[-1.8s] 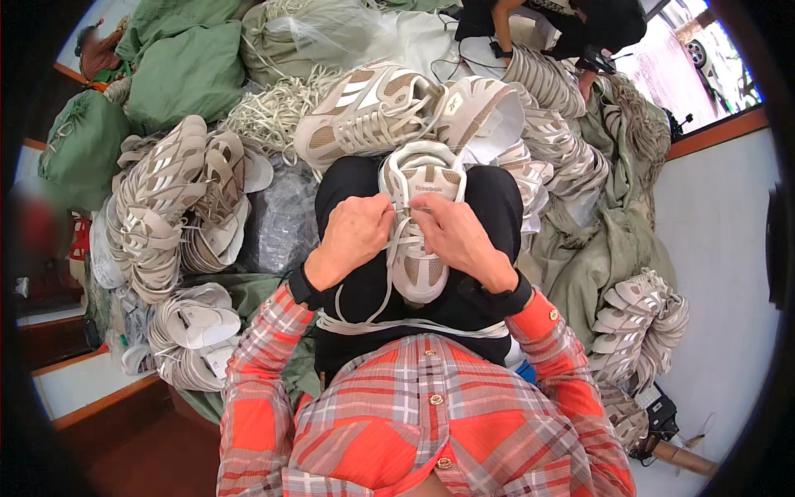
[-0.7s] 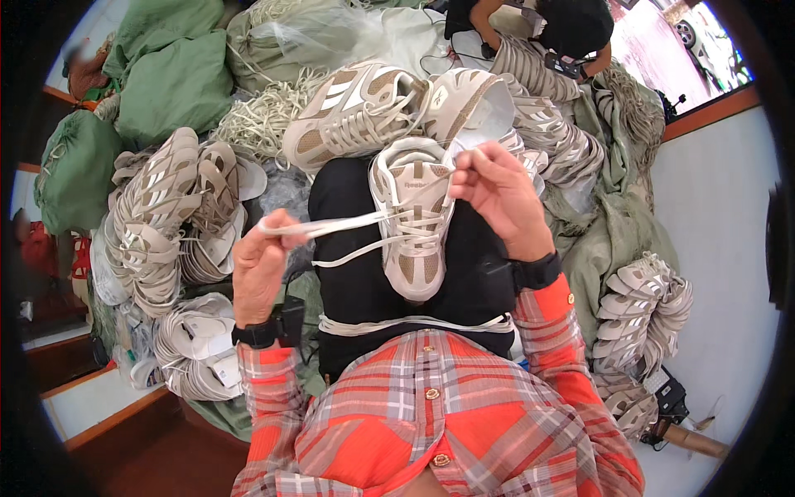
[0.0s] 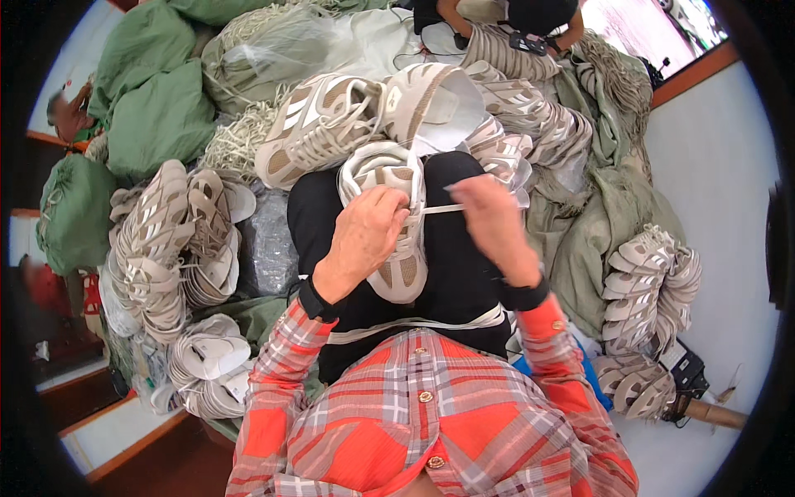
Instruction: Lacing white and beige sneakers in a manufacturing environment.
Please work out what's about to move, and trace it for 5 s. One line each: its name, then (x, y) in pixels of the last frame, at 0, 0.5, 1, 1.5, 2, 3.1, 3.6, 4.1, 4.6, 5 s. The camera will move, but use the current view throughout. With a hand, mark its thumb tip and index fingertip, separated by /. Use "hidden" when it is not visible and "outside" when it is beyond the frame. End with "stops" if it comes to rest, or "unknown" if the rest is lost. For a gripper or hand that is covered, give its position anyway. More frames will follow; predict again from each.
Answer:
white flat shoelace: (429, 211) (424, 209) (391, 215) (377, 228) (320, 208) (370, 230) (369, 214) (378, 211) (383, 220) (320, 264)
left hand: (401, 215)/(403, 200) (403, 205)/(407, 199) (337, 170)/(339, 163) (316, 213)/(320, 226) (98, 251)/(100, 250) (357, 204)/(353, 215) (258, 240)/(268, 243) (330, 221)/(326, 228) (361, 252)/(354, 257) (240, 291)/(240, 302)
right hand: (466, 201)/(458, 194) (435, 211)/(431, 201) (416, 218)/(419, 210) (429, 236)/(444, 231) (395, 200)/(392, 190) (377, 196)/(371, 192) (421, 145)/(421, 143) (505, 122)/(492, 119) (488, 164)/(480, 155) (325, 259)/(346, 270)

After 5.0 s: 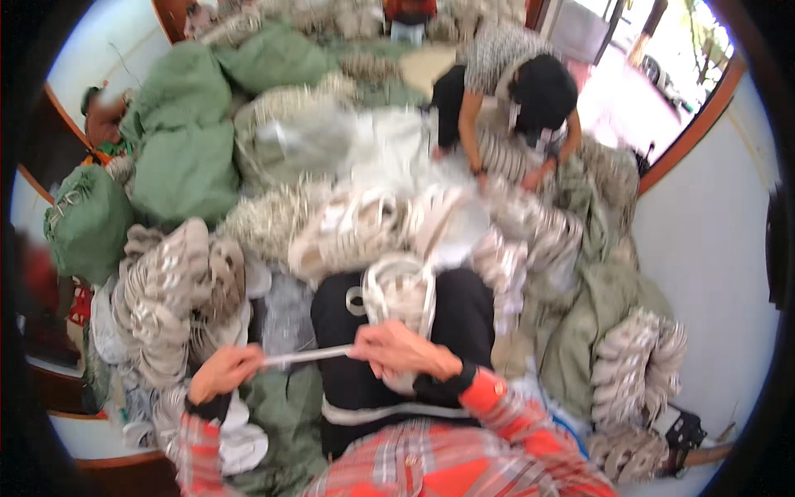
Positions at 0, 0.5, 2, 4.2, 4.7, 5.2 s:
white flat shoelace: (342, 353) (355, 343) (390, 324) (432, 327) (419, 327) (418, 325)
left hand: (261, 363)/(258, 373) (158, 397)/(157, 401) (380, 341)/(379, 347) (393, 340)/(387, 328) (410, 344)/(412, 326) (406, 333)/(424, 322)
right hand: (351, 351)/(367, 361) (420, 315)/(425, 328) (403, 352)/(393, 336) (635, 276)/(635, 264) (436, 336)/(436, 333) (435, 337)/(430, 330)

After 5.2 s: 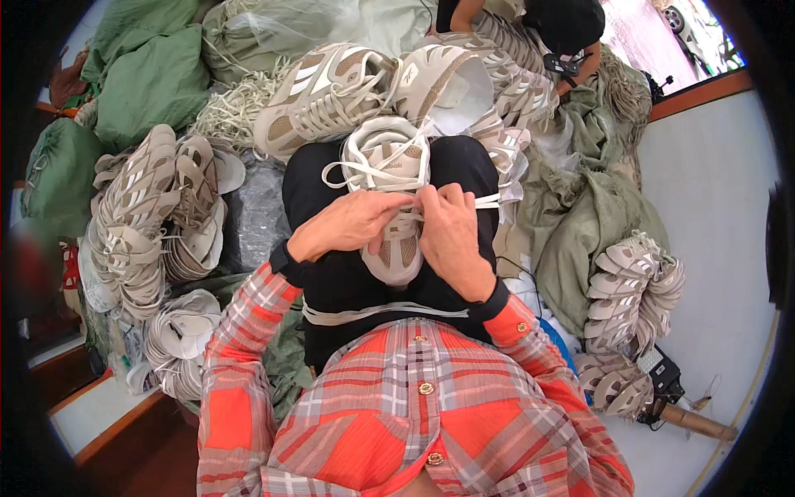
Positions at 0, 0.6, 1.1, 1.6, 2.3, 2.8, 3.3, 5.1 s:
white flat shoelace: (409, 201) (414, 205) (412, 205) (413, 204) (396, 209) (383, 204) (332, 216) (406, 207)
left hand: (394, 211)/(416, 198) (394, 212)/(400, 199) (403, 196)/(404, 195) (401, 202)/(403, 198) (367, 222)/(366, 225) (239, 198)/(241, 192) (53, 279)/(53, 258) (402, 203)/(390, 208)
right hand: (429, 216)/(424, 207) (435, 213)/(432, 203) (433, 210)/(434, 204) (428, 210)/(429, 209) (432, 219)/(438, 210) (442, 257)/(452, 256) (379, 228)/(381, 223) (432, 216)/(438, 204)

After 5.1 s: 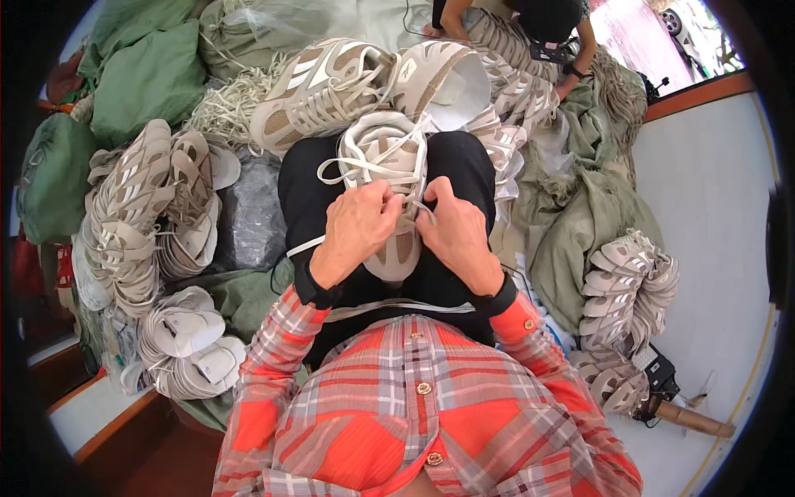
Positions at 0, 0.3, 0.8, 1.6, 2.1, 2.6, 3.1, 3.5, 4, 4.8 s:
white flat shoelace: (402, 203) (405, 203) (412, 210) (327, 208) (305, 298) (328, 304) (364, 214) (369, 206) (365, 206) (381, 182)
left hand: (398, 198)/(386, 204) (400, 197)/(386, 204) (404, 196)/(386, 203) (160, 239)/(161, 236) (143, 254)/(148, 250) (269, 180)/(275, 186) (356, 203)/(350, 203) (359, 198)/(349, 202) (351, 201)/(346, 203) (381, 209)/(376, 209)
right hand: (428, 211)/(435, 200) (426, 213)/(426, 199) (450, 211)/(446, 216) (361, 209)/(369, 213) (328, 320)/(339, 307) (340, 318)/(327, 313) (384, 217)/(379, 206) (397, 217)/(372, 195) (380, 203)/(374, 201) (411, 132)/(402, 127)

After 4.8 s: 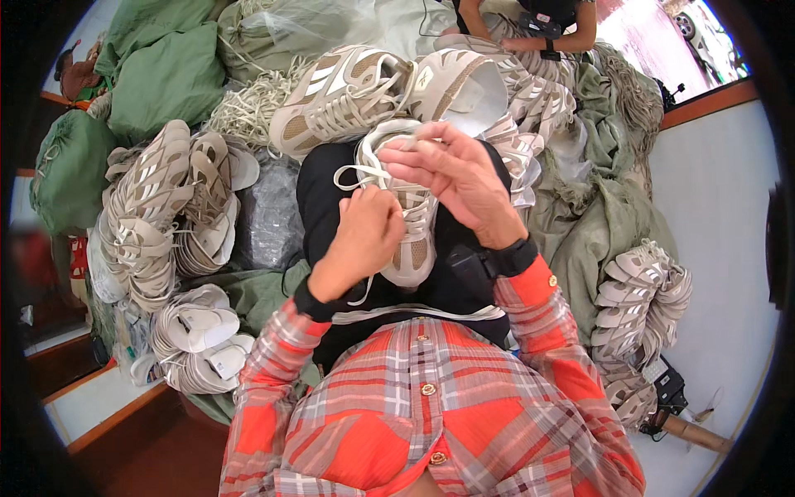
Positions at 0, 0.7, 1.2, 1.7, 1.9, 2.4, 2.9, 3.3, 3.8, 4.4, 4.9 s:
white flat shoelace: (397, 189) (456, 197) (534, 218) (315, 210) (358, 207) (386, 198) (387, 199) (392, 202) (393, 203) (391, 207) (401, 207)
left hand: (397, 215)/(392, 215) (367, 219)/(371, 206) (500, 238)/(497, 240) unknown
right hand: (428, 141)/(418, 136) (708, 212)/(712, 201) unknown

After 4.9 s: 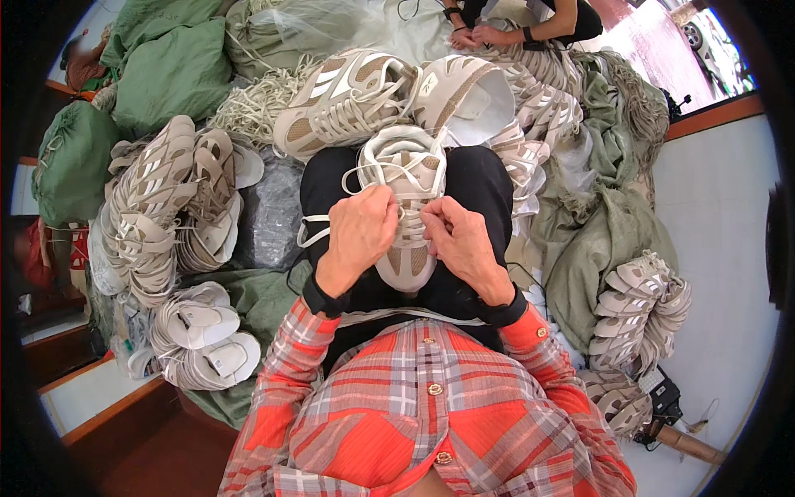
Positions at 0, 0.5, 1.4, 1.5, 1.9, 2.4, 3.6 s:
white flat shoelace: (406, 214) (411, 210) (443, 198) (432, 198) (425, 210) (448, 244) (423, 217)
left hand: (393, 206)/(385, 206) (402, 202)/(406, 176) (420, 311)/(410, 302) (406, 296)/(403, 292) (362, 249)/(375, 222) (487, 287)/(487, 282) (415, 192)/(421, 195)
right hand: (424, 217)/(425, 215) (429, 208)/(428, 201) (582, 225)/(581, 208) (536, 213)/(536, 197) (545, 219)/(551, 231) (664, 244)/(664, 236) (437, 211)/(439, 210)

